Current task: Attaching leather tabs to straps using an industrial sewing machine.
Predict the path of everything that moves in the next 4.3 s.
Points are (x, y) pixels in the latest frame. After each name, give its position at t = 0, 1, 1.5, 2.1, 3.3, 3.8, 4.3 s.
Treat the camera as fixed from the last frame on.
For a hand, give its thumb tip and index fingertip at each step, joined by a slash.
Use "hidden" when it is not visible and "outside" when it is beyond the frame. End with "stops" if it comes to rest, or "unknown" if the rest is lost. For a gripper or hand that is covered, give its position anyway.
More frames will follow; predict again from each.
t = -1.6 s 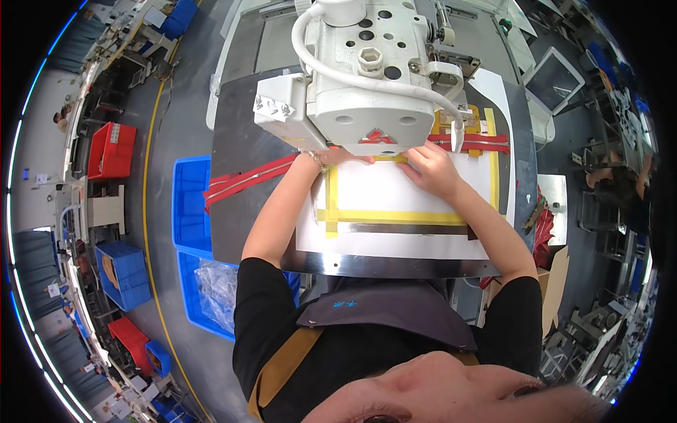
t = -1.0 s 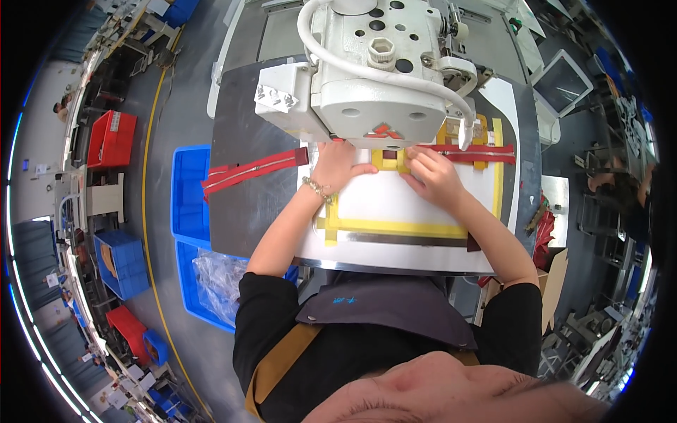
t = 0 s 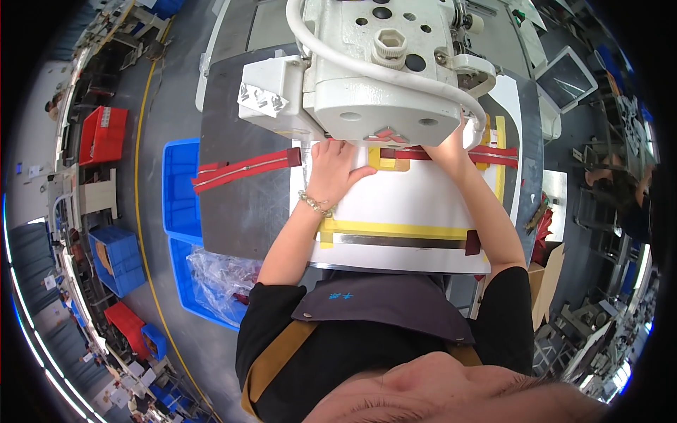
red zipper strap with leather tab: (460, 154) (460, 154) (467, 160) (469, 186) (313, 269) (315, 272) (326, 267)
red zipper strap with leather tab: (245, 169) (245, 169) (245, 169) (263, 180) (225, 208) stops
left hand: (376, 173)/(355, 140) (371, 172)/(364, 144) (370, 170)/(366, 143) (392, 176)/(392, 156) (308, 215)/(333, 193) (297, 228)/(312, 196) (320, 235)/(318, 189)
right hand: (412, 123)/(421, 99) (412, 144)/(426, 156) (398, 148)/(402, 148) (446, 172)/(445, 172) (312, 255)/(303, 258) (315, 254)/(307, 255) (333, 246)/(324, 244)

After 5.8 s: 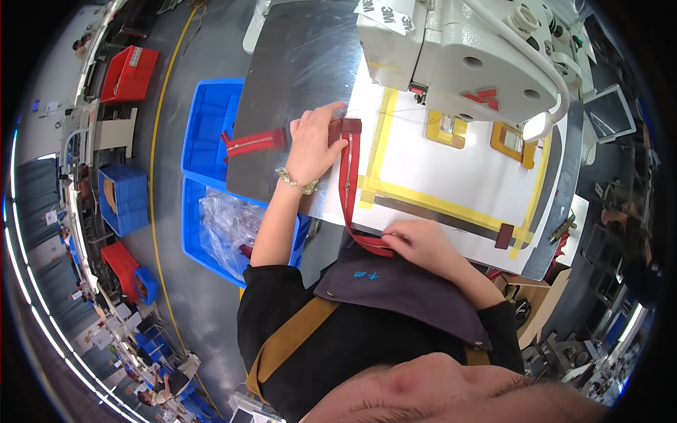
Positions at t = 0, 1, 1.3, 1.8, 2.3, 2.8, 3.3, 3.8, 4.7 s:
dark red leather tab: (505, 236) (503, 237) (484, 233) (444, 225) (439, 207) (432, 215) hidden hidden hidden
left hand: (344, 144)/(343, 109) (426, 226)/(451, 207) (453, 236)/(472, 219) (432, 221)/(444, 212) (430, 223)/(434, 203) (347, 144)/(339, 129) (335, 124)/(345, 106) (335, 114)/(344, 92) (337, 114)/(341, 89)
right hand: (388, 240)/(390, 236) (499, 244)/(514, 232) (486, 235)/(489, 231) (453, 203)/(448, 206) (449, 197)/(458, 191) (442, 207)/(433, 199) (363, 154)/(360, 157) (337, 158)/(335, 166) (354, 200)/(348, 200)

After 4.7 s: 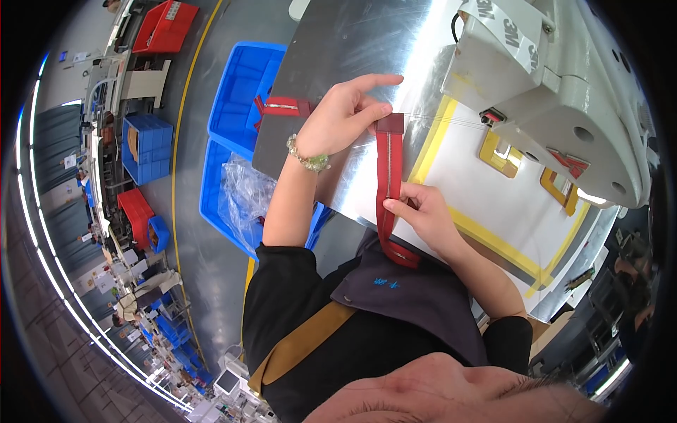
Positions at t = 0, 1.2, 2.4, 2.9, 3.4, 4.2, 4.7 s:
red zipper strap with leather tab: (388, 196) (373, 185) stops
dark red leather tab: hidden (479, 232) (478, 197) (480, 198) (480, 201) (475, 212) (504, 152)
left hand: (388, 110)/(397, 82) (461, 237)/(471, 230) (468, 195)/(460, 192) (469, 194)/(460, 192) (468, 198)/(454, 198) (472, 200)/(455, 195) (479, 165)/(487, 147)
right hand: (388, 205)/(382, 203) (487, 198)/(494, 155) (470, 206)/(470, 200) (472, 203)/(469, 202) (479, 204)/(472, 206) (476, 209)/(478, 212) (503, 145)/(501, 155)

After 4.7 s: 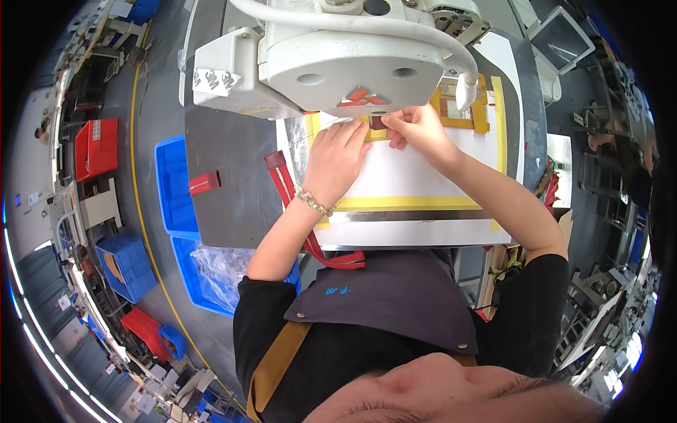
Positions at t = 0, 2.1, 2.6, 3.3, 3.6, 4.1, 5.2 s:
red zipper strap: hidden hidden hidden hidden (518, 210) (546, 229) (420, 179)
red zipper strap: hidden hidden hidden hidden hidden (528, 232) (416, 184)
left hand: (370, 147)/(367, 128) (344, 140)/(361, 123) (334, 146)/(346, 121) (349, 157)/(361, 139) (357, 161)/(372, 145) (380, 185)/(394, 166) (370, 179)/(368, 177)
right hand: (383, 117)/(388, 126) (557, 240)/(559, 235) (520, 210)/(525, 209) (521, 196)/(523, 204) (525, 196)/(525, 200) (563, 215)/(559, 208) (453, 192)/(455, 161)

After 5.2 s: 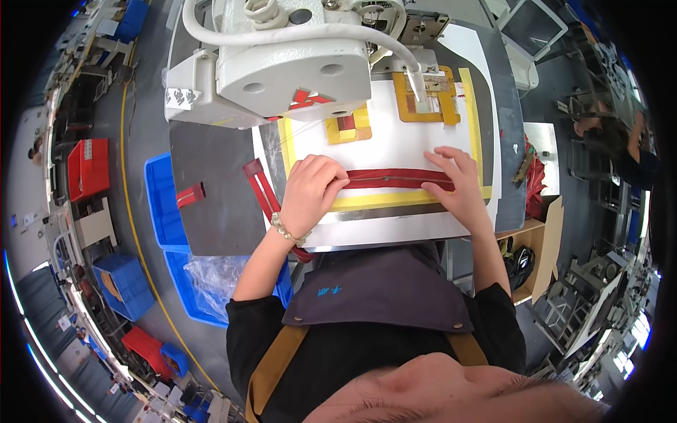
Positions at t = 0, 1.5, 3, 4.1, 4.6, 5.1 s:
red zipper strap: (394, 176) (400, 113) (427, 108) (423, 118) (472, 110) (464, 112)
left hand: (344, 179)/(341, 177) (394, 174)/(380, 130) (377, 195)/(365, 145) unknown
right hand: (429, 186)/(428, 155) (429, 102)/(436, 114) (407, 124)/(387, 111) (412, 130)/(393, 120) (408, 135)/(393, 122) (405, 136)/(386, 121)

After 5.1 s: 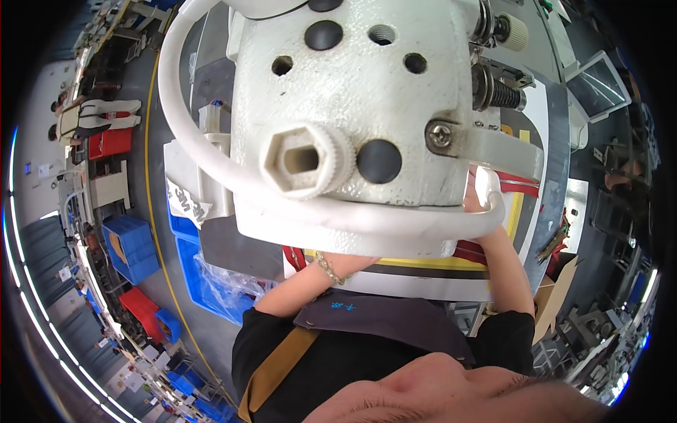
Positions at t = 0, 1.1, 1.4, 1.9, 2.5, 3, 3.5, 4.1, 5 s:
red zipper strap: (513, 184) hidden hidden (516, 178) (526, 186) (506, 181) (494, 179) (514, 183) (524, 185)
left hand: (393, 247)/(395, 203) (402, 252)/(401, 214) (391, 255)/(392, 219) (357, 248)/(360, 217) (398, 245)/(398, 220) (397, 244)/(396, 209) (393, 247)/(390, 204) (402, 241)/(401, 197) (362, 197)/(362, 178)
right hand: (445, 192)/(429, 174) (444, 193)/(436, 180) (448, 193)/(442, 180) (443, 196)/(433, 180) (450, 197)/(443, 175) (416, 198)/(399, 183) (399, 191)/(388, 183) (426, 196)/(414, 184) (422, 201)/(421, 188)

